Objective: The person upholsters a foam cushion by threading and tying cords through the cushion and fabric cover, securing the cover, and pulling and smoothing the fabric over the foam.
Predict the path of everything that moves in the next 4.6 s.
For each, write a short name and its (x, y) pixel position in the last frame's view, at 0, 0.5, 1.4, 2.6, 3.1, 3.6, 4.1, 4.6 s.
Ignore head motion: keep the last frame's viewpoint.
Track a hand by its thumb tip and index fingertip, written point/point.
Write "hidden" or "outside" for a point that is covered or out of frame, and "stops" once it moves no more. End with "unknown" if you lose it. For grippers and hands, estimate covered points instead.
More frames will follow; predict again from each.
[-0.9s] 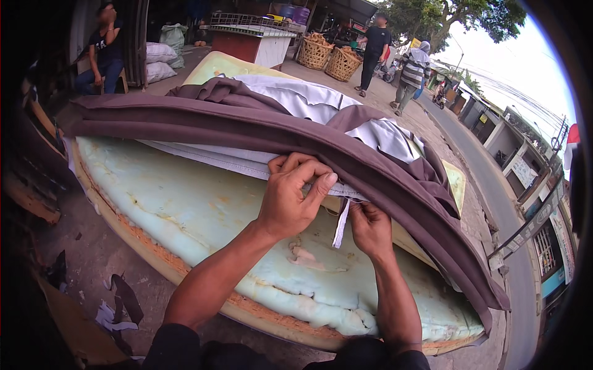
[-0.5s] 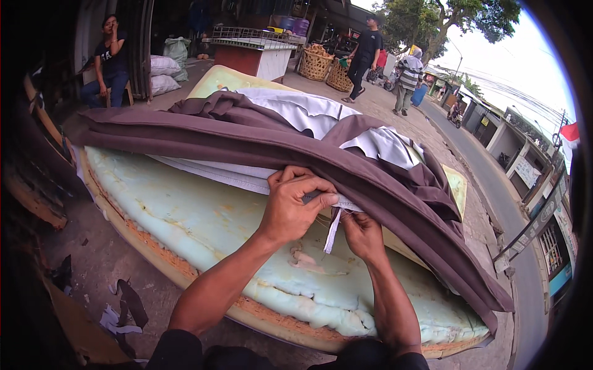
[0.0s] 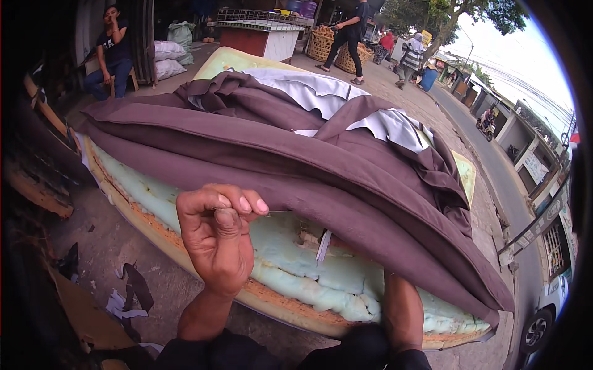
mauve fabric cover with white lining: (310, 162) (308, 164) (308, 185) (302, 201) (303, 203) (293, 210) (281, 217) (281, 217)
orange cord: hidden hidden hidden hidden hidden (251, 328) (256, 320) (279, 335)
long upholstery needle: (266, 216) (282, 207) hidden hidden hidden hidden hidden hidden
left hand: (229, 210)/(223, 200) (297, 257)/(300, 247) (250, 243)/(272, 242) (282, 282)/(274, 279) (261, 307)/(265, 301) (241, 344)/(242, 344) (250, 336)/(255, 337) (257, 359)/(259, 357)
right hand: (334, 247)/(338, 215) (344, 215)/(349, 200) (308, 252)/(305, 244) (290, 269)/(287, 255) (281, 349)/(281, 313) (287, 322)/(274, 296) (275, 353)/(279, 339) (260, 356)/(258, 345)

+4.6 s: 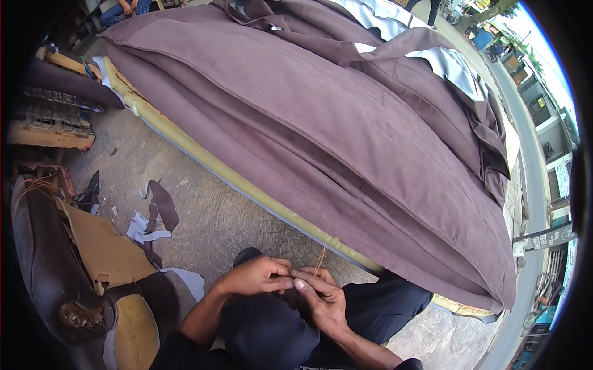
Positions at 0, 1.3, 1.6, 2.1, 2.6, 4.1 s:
mauve fabric cover with white lining: (347, 125) (388, 87) (381, 78) (374, 106) (422, 58) (411, 63)
orange cord: (320, 261) (355, 238) (421, 214) (411, 209) (451, 141) (376, 118)
long upholstery needle: hidden hidden (406, 260) (398, 263) (422, 162) (367, 158)
left hand: (292, 288)/(292, 285) (369, 146)/(379, 142) (373, 141)/(382, 128) (345, 159)/(356, 160) (404, 96)/(405, 94) (389, 100)/(402, 106)
right hand: (296, 285)/(295, 271) (355, 292)/(356, 283) (409, 234)/(407, 228) (407, 227)/(398, 227) (454, 160)/(446, 151) (401, 221)/(411, 193)

